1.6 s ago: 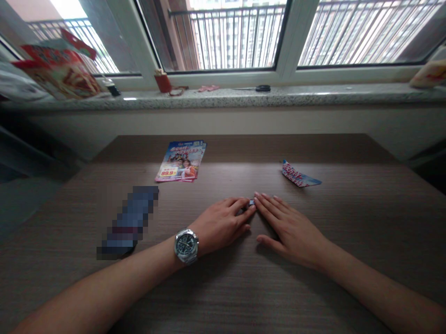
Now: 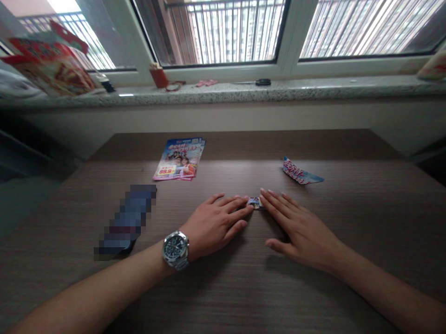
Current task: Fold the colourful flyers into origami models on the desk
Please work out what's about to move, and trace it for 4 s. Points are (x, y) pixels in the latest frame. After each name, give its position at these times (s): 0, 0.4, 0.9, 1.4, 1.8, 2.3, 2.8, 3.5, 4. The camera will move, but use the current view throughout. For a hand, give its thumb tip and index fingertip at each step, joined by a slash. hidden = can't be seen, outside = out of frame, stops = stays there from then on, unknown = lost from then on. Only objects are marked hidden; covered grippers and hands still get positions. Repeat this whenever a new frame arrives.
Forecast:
folded flyer boat, dark blue with yellow and red print: (254, 202) (254, 202) (258, 203) (257, 202) (259, 208) (259, 206) (262, 199) (268, 209) (269, 210)
left hand: (247, 224)/(257, 208) (246, 225)/(256, 208) (245, 225)/(257, 208) (250, 223)/(255, 210) (250, 218)/(255, 206) (248, 215)/(254, 204) (247, 209)/(254, 193) (256, 224)/(264, 210) (259, 225)/(266, 214)
right hand: (267, 243)/(261, 199) (271, 238)/(258, 206) (285, 227)/(266, 206) (279, 220)/(263, 207) (274, 218)/(263, 213) (276, 215)/(264, 207) (268, 220)/(263, 208) (263, 222)/(261, 210) (264, 225)/(261, 212)

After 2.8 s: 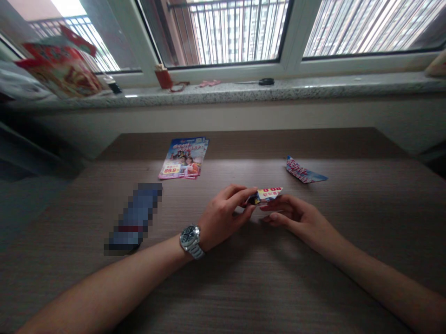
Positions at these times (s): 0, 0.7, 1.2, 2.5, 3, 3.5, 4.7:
folded flyer boat, dark blue with yellow and red print: (266, 197) (271, 206) (273, 207) (268, 209) stops
left hand: (251, 207)/(258, 191) (260, 221)/(268, 207) (262, 221)/(270, 211) (261, 225)/(270, 205) (258, 221)/(268, 205) (259, 221)/(269, 203) (256, 219)/(267, 204)
right hand: (272, 217)/(266, 206) (266, 219)/(265, 207) (267, 222)/(264, 209) (265, 224)/(266, 213) (267, 223)/(266, 213) (268, 225)/(269, 211) (280, 213)/(280, 208)

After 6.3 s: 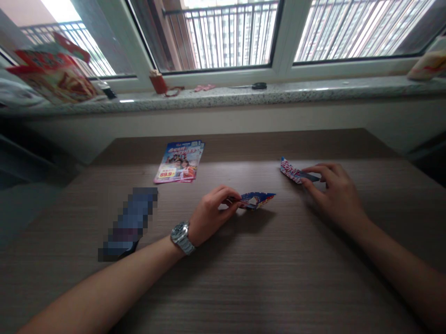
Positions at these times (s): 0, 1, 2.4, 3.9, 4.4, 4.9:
folded flyer boat, dark blue with yellow and red print: (255, 200) (264, 206) (259, 209) (255, 187) (254, 194) (254, 196)
folded flyer boat, light blue with red lettering: (295, 173) (295, 173) (295, 173) (259, 199) (255, 209) (255, 210)
left hand: (240, 205)/(241, 202) (237, 214)/(255, 206) (245, 217)/(250, 210) (234, 194)/(237, 194) (238, 198)/(239, 198) (239, 199)/(240, 198)
right hand: (304, 179)/(304, 171) (277, 219)/(268, 216) (283, 211)/(277, 207) (282, 203)/(278, 202) (272, 212)/(273, 204) (271, 213)/(275, 202)

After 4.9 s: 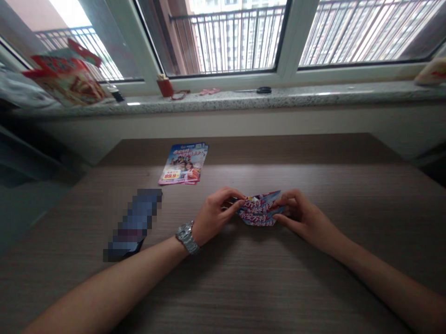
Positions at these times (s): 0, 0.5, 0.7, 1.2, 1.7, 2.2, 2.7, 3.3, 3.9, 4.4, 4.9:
folded flyer boat, dark blue with yellow and red print: (259, 199) (259, 202) (260, 204) (259, 207) (261, 208) (261, 211) stops
left hand: (244, 203)/(245, 202) (247, 207)/(250, 207) (246, 208)/(250, 207) (247, 210)/(250, 209) (250, 222)/(256, 210) (251, 222)/(256, 212) (251, 226)/(256, 209) (251, 225)/(258, 210) stops
right hand: (276, 217)/(280, 206) (277, 217)/(281, 196) (278, 219)/(274, 197) (277, 219)/(272, 206) (278, 219)/(273, 209) (273, 230)/(264, 207) (273, 231)/(266, 206) (275, 228)/(271, 213) stops

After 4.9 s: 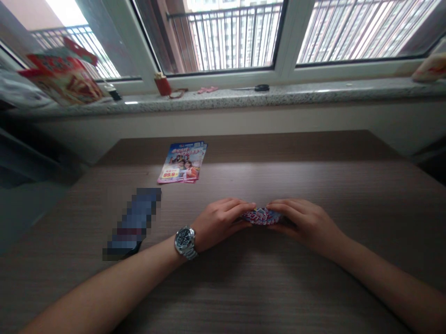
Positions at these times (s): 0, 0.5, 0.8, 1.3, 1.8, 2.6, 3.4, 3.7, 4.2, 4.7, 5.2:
folded flyer boat, dark blue with yellow and red print: (261, 210) (261, 208) (263, 199) (291, 169) (297, 168) hidden hidden hidden hidden hidden hidden
folded flyer boat, light blue with red lettering: (262, 218) (262, 217) (266, 206) (292, 176) (298, 174) stops
colourful flyer sheet: (183, 162) (183, 162) (183, 162) (183, 162) (183, 162) (183, 162) (183, 162) (183, 162) (183, 163) (209, 168) (242, 181)
left hand: (251, 225)/(256, 209) (249, 219)/(256, 207) (248, 216)/(250, 189) (245, 215)/(251, 202) (245, 217)/(251, 205) (244, 218)/(251, 206) (229, 194)/(226, 175) (215, 184)/(206, 167) (217, 181)/(206, 169) (235, 198)/(229, 181) (253, 231)/(255, 204)
right hand: (273, 225)/(269, 212) (281, 218)/(274, 211) (288, 209)/(281, 205) (308, 181)/(307, 177) (309, 178)/(309, 174) (280, 210)/(279, 210) (279, 211)/(277, 212) (279, 211)/(277, 212) (279, 212)/(277, 213) (279, 211)/(276, 212) (280, 210)/(275, 209)

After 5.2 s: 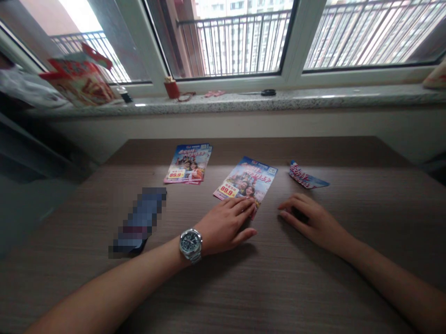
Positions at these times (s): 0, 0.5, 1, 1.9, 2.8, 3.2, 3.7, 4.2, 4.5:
colourful flyer sheet: (247, 183) (257, 191) (257, 210) (257, 211) (258, 209) (258, 208) (258, 207) stops
left hand: (257, 234)/(259, 207) (267, 255)/(269, 223) (249, 215)/(255, 200) (252, 224)/(251, 196) (254, 247)/(261, 211) (254, 245)/(262, 212) (252, 257)/(265, 215) (245, 223)/(258, 216) (246, 221)/(258, 214)
right hand: (284, 214)/(279, 212) (278, 214)/(267, 197) (281, 221)/(265, 210) (278, 231)/(265, 211) (282, 236)/(268, 215) (282, 244)/(267, 220) (284, 232)/(268, 217) (290, 250)/(272, 218) (289, 219)/(281, 219)

